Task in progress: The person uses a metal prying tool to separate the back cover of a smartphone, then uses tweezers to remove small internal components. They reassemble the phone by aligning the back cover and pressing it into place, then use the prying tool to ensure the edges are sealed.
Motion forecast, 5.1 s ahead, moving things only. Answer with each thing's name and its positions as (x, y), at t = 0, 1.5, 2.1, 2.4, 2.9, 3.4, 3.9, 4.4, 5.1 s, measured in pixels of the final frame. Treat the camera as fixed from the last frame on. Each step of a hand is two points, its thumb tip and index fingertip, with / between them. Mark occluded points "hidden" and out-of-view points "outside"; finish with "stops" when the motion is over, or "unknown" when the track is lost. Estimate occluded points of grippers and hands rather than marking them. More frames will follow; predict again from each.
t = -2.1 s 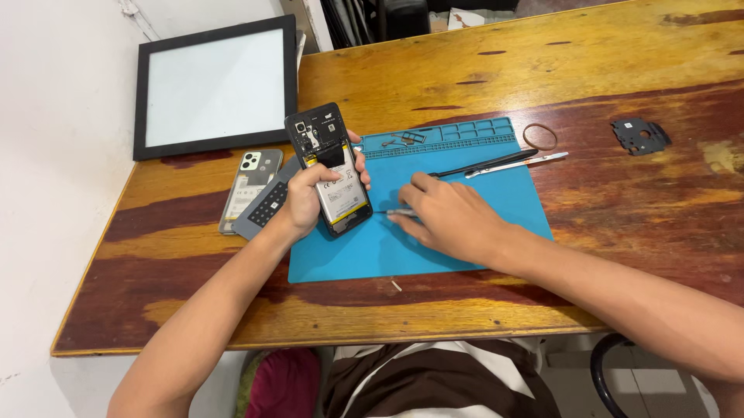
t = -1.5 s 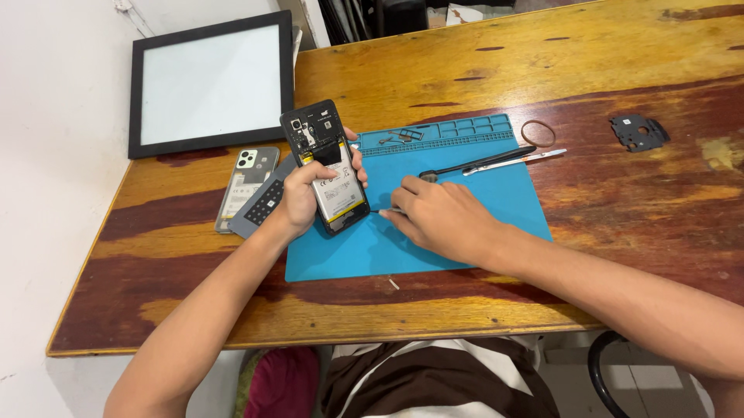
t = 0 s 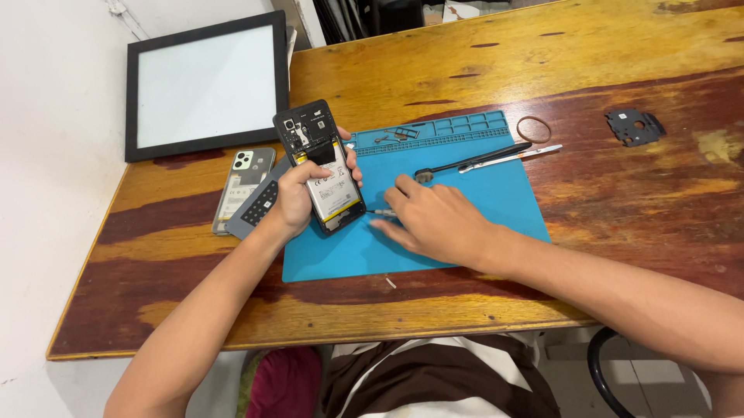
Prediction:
black smartphone with exposed battery: (320, 166) (320, 167) (326, 171) (332, 173) (344, 185) (346, 186) (337, 177) stops
silver precision screwdriver: (392, 212) (393, 213) (398, 207) (401, 217) (390, 239) (388, 235) (371, 223) stops
left hand: (322, 171)/(346, 136) (323, 171)/(347, 136) (329, 177)/(354, 140) (339, 184)/(359, 144) (351, 211)/(378, 161) (353, 211)/(380, 162) (344, 199)/(371, 153) stops
right hand: (378, 226)/(399, 206) (382, 234)/(398, 201) (391, 217)/(408, 201) (393, 227)/(407, 207) (381, 254)/(374, 214) (379, 251)/(376, 212) (383, 224)/(378, 212) (379, 216)/(381, 212) (377, 223)/(380, 208)

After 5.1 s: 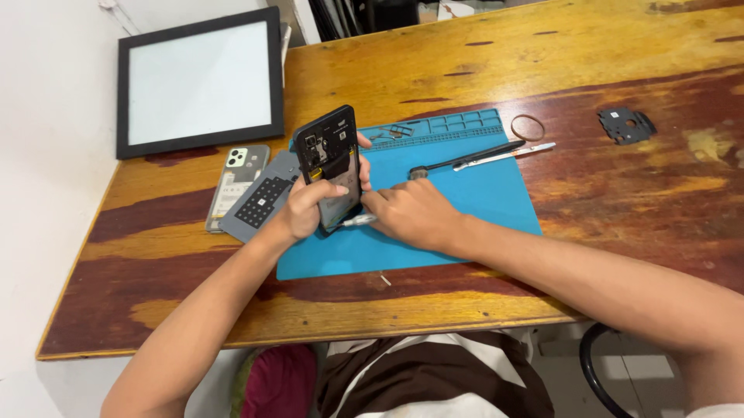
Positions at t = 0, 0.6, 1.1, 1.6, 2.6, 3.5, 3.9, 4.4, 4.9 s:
silver precision screwdriver: (365, 219) (364, 218) (387, 211) (403, 213) (396, 210) (394, 213) (394, 215) (390, 212) (380, 239)
left hand: (337, 191)/(364, 146) (334, 184)/(358, 140) (329, 182)/(355, 138) (326, 179)/(351, 137) (326, 178)/(352, 137) (316, 176)/(350, 134) stops
right hand: (373, 219)/(376, 205) (370, 223)/(366, 203) (389, 223)/(388, 206) (400, 234)/(405, 204) (387, 217)/(403, 203) (400, 222)/(401, 201) (394, 223)/(401, 203) (374, 238)/(405, 211) (370, 250)/(397, 234)

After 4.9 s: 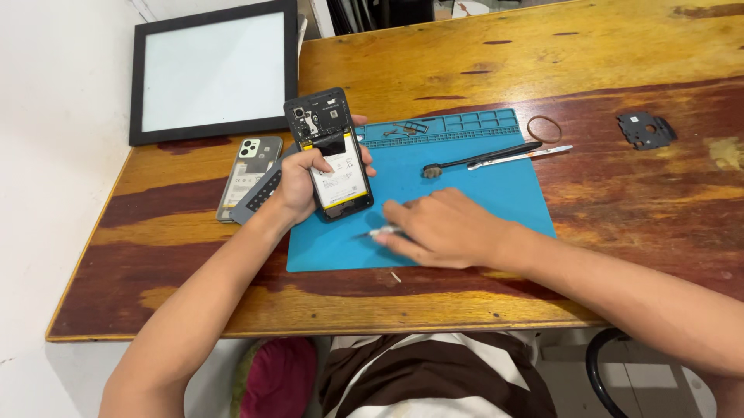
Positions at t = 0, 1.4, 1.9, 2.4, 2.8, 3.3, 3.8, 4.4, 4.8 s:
black smartphone with exposed battery: (330, 156) (340, 173) (411, 234) (337, 160) (336, 159) (336, 160) (336, 162) (306, 133) (341, 164)
silver precision screwdriver: (389, 231) (443, 178) (494, 130) (491, 137) (484, 137) (477, 129) (475, 131) (477, 136) (446, 142)
left hand: (323, 165)/(363, 121) (343, 166)/(369, 138) (393, 248)/(440, 221) (336, 165)/(368, 126) (347, 175)/(366, 117) (354, 175)/(367, 118) (347, 198)/(371, 147) (313, 142)/(333, 113) (333, 188)/(384, 149)
right hand: (379, 242)/(406, 227) (423, 201)/(444, 181) (470, 136)/(497, 139) (468, 155)/(495, 137) (470, 149)/(488, 130) (474, 133)/(485, 124) (475, 133)/(484, 130) (475, 143)/(482, 136) (447, 145)/(451, 131)

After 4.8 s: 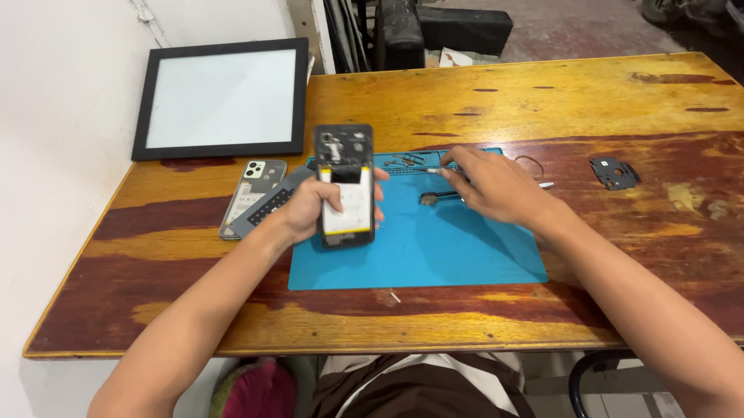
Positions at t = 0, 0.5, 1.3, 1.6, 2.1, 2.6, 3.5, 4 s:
black smartphone with exposed battery: (345, 186) (362, 206) (354, 196) (317, 172) stops
silver precision screwdriver: (442, 172) (434, 177) (474, 151) (421, 194) (391, 209) (413, 218) (422, 215) (433, 203)
left hand: (337, 207)/(385, 174) (358, 206)/(391, 201) (348, 161)/(388, 178) (313, 138)/(334, 145) (312, 132)/(335, 145) (310, 132)/(337, 146) stops
right hand: (443, 175)/(446, 163) (431, 183)/(427, 165) (466, 155)/(467, 144) (430, 203)/(415, 189) (393, 215)/(384, 200) (424, 224)/(410, 213) (420, 223)/(412, 216) (432, 210)/(419, 204)

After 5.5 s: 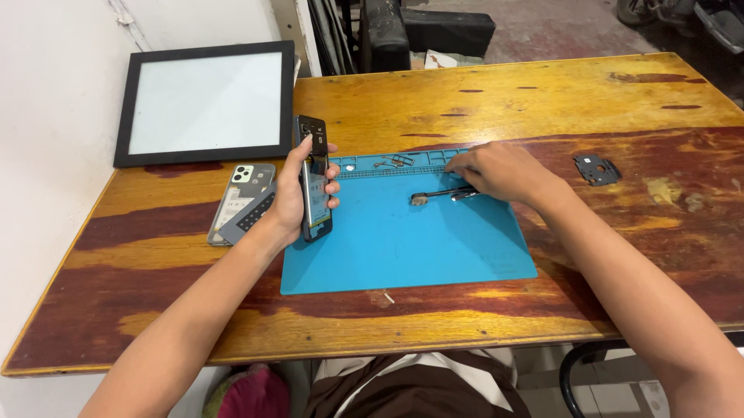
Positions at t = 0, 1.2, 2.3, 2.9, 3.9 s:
black smartphone with exposed battery: (314, 179) (330, 178) (365, 214) (379, 211) (365, 217)
silver precision screwdriver: (463, 170) (475, 156) (506, 153) stops
flat metal prying tool: (468, 195) (468, 195) (473, 190) (426, 239) (414, 246)
left hand: (307, 137)/(335, 151) (320, 145)/(335, 157) (374, 226)/(369, 180) (376, 189)/(381, 177) (329, 174)/(366, 208)
right hand: (462, 175)/(449, 170) (469, 164)/(466, 154) (463, 204)/(457, 188) (408, 197)/(399, 175) (399, 219)/(387, 208)

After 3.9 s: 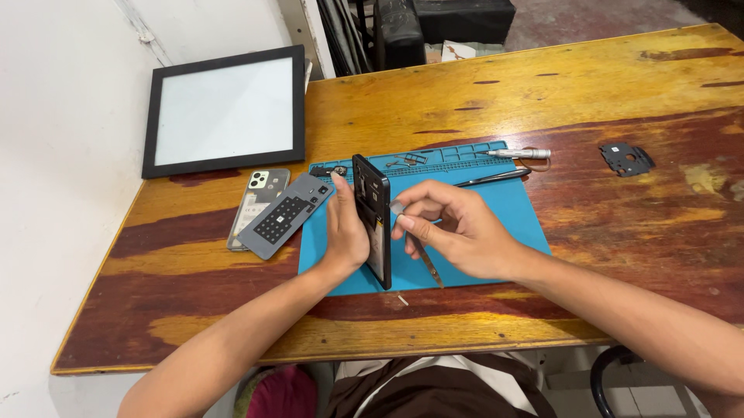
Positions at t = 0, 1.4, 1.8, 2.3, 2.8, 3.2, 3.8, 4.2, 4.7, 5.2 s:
flat metal prying tool: (422, 251) (416, 250) (416, 249) (404, 205) (398, 201) (396, 199) (389, 212) (396, 198) stops
left hand: (336, 180)/(376, 211) (339, 177)/(375, 213) (340, 177)/(371, 214) (377, 192)/(382, 210) (372, 193)/(376, 211) (368, 190)/(376, 207) (361, 178)/(378, 204) (371, 192)/(388, 202) (369, 192)/(397, 201) (364, 186)/(380, 208)
right hand: (406, 223)/(395, 212) (404, 222)/(400, 211) (402, 222)/(398, 211) (405, 213)/(405, 217) (400, 214)/(399, 216) (398, 212)/(397, 215) (391, 221)/(393, 227) (399, 208)/(400, 212) stops

